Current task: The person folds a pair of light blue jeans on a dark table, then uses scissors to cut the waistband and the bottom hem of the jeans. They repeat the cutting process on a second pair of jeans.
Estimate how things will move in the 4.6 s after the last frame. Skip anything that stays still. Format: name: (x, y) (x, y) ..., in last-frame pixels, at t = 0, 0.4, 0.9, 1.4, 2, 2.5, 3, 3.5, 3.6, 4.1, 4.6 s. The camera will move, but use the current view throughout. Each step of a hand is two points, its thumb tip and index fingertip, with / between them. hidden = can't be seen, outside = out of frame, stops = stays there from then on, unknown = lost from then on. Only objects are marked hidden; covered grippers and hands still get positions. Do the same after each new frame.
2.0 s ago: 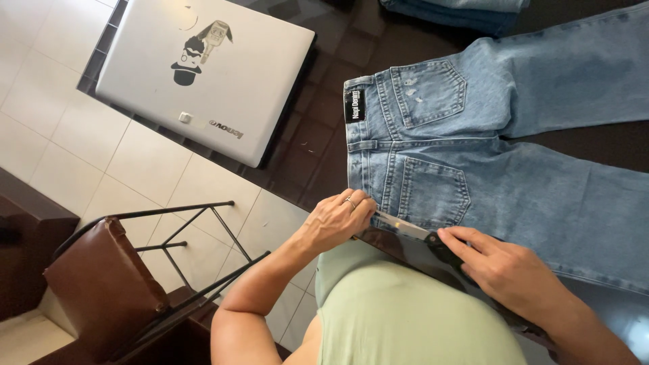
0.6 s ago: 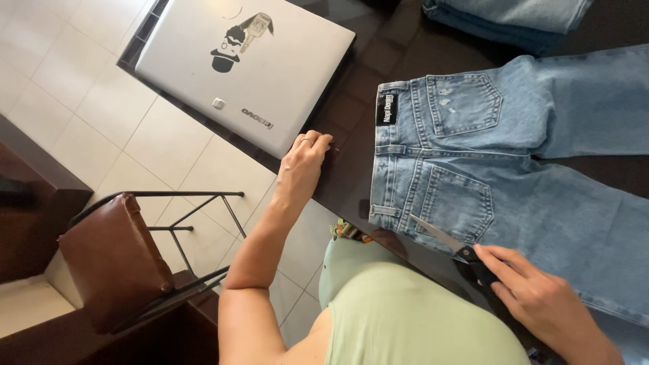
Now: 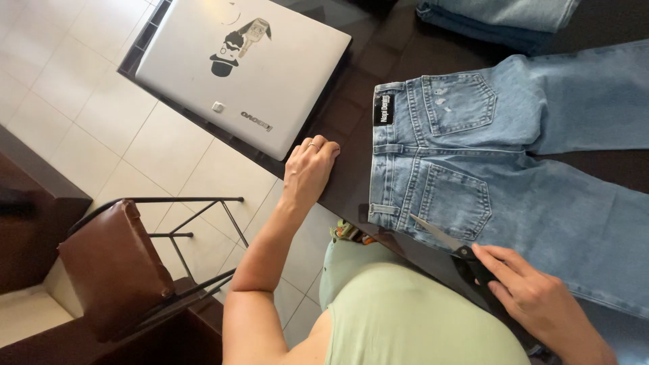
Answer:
black-handled scissors: (464, 252) (459, 259) (505, 293) (617, 354) outside outside outside outside outside outside outside
left hand: (335, 148)/(334, 152) (341, 148)/(339, 154) (408, 164)/(405, 171) (506, 243)/(501, 251) (592, 285)/(588, 292) outside outside outside outside outside outside
right hand: (492, 284)/(475, 246) (486, 288)/(473, 257) (530, 327)/(520, 293) outside/(636, 360) outside outside outside outside outside outside outside

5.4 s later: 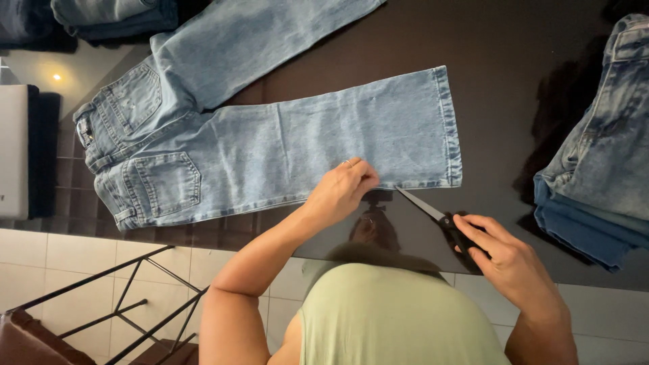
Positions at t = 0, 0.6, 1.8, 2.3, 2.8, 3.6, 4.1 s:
black-handled scissors: (446, 221) (435, 220) (422, 211) (416, 211) (450, 205) (435, 220) (434, 218)
left hand: (371, 178)/(369, 184) (374, 176)/(372, 182) (373, 177)/(375, 187) (372, 178)/(374, 187) (363, 211)/(380, 221) (370, 197)/(377, 184) (371, 190)/(374, 184)
right hand: (476, 250)/(455, 218) (468, 246)/(444, 217) (455, 234)/(430, 206) (445, 235)/(424, 206) (473, 234)/(461, 202) (468, 245)/(446, 216) (469, 230)/(442, 216)

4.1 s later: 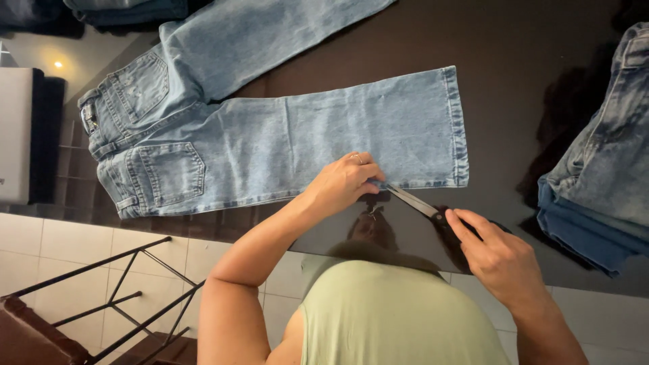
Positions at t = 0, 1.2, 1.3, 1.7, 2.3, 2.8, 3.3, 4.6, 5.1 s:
black-handled scissors: (439, 217) (440, 219) (440, 219) (439, 219) (448, 216) (473, 213) (472, 234) outside outside
left hand: (376, 187)/(380, 181) (378, 189)/(380, 188) (378, 187)/(379, 190) (374, 178)/(378, 182) (371, 201)/(376, 211) (356, 204)/(376, 206) (371, 204)/(373, 209) outside outside
right hand: (473, 230)/(448, 215) (476, 240)/(450, 216) (477, 239)/(449, 216) (477, 238)/(450, 217) (479, 237)/(458, 214) (491, 243)/(484, 214) (488, 266)/(485, 239) outside outside

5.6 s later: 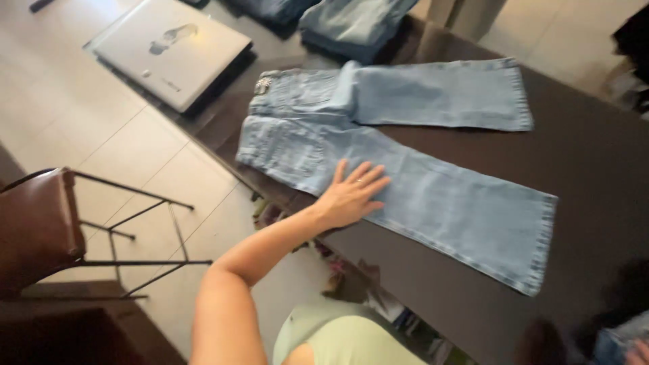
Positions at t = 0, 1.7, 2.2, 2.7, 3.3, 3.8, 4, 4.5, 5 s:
light blue ripped jeans: (380, 144) (372, 151) (379, 174) (401, 184) (384, 186) stops
left hand: (383, 207)/(390, 181) (278, 85)/(277, 73) (241, 144)/(265, 133) (266, 134)/(263, 111) (274, 128)/(279, 116) (272, 128)/(273, 104) (286, 128)/(283, 97) (290, 130)/(295, 107) (291, 130)/(296, 107)

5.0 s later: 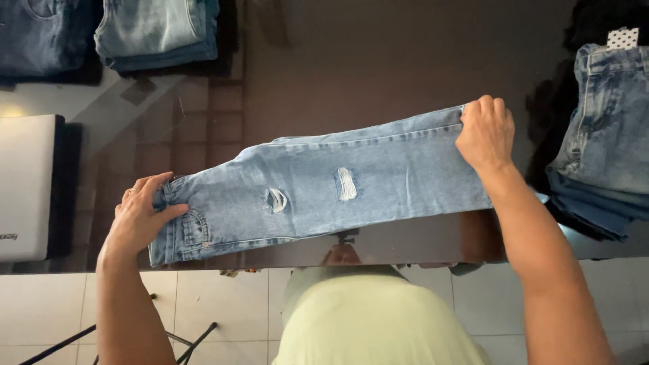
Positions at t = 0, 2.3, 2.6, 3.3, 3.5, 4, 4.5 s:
light blue ripped jeans: (324, 188) (371, 188) stops
black-handled scissors: hidden hidden (580, 184) (559, 170) (558, 168) (555, 164) (568, 166)
left hand: (186, 208)/(171, 176) (500, 123)/(501, 132) (486, 118)/(502, 128) (485, 120)/(499, 132) (490, 119)/(495, 134) (493, 120)/(498, 134) (504, 120)/(507, 127)

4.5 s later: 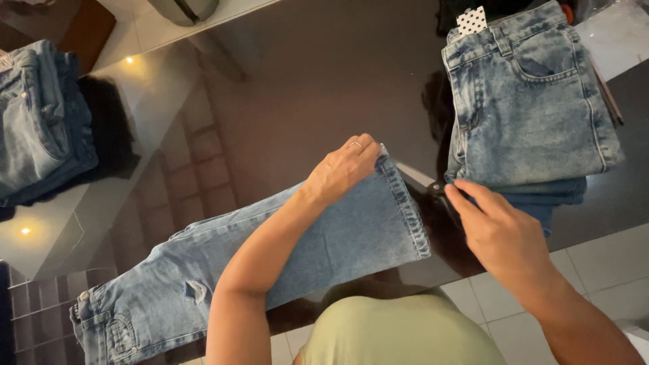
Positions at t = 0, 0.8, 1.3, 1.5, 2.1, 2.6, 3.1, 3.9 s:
black-handled scissors: (437, 188) (451, 201) (451, 213) (448, 211) (441, 208) (435, 205) stops
left hand: (367, 150)/(372, 157) (367, 153)/(370, 158) (377, 166)/(378, 173) (376, 165)/(379, 175) (371, 163)/(373, 171) (379, 162)/(377, 168) (378, 161)/(376, 168) (372, 157)/(373, 163)
right hand: (474, 206)/(450, 190) (488, 226)/(466, 202) (487, 238)/(466, 213) (482, 236)/(461, 212) (478, 231)/(455, 210) (471, 223)/(449, 206) (465, 213)/(443, 204) (464, 217)/(445, 205)

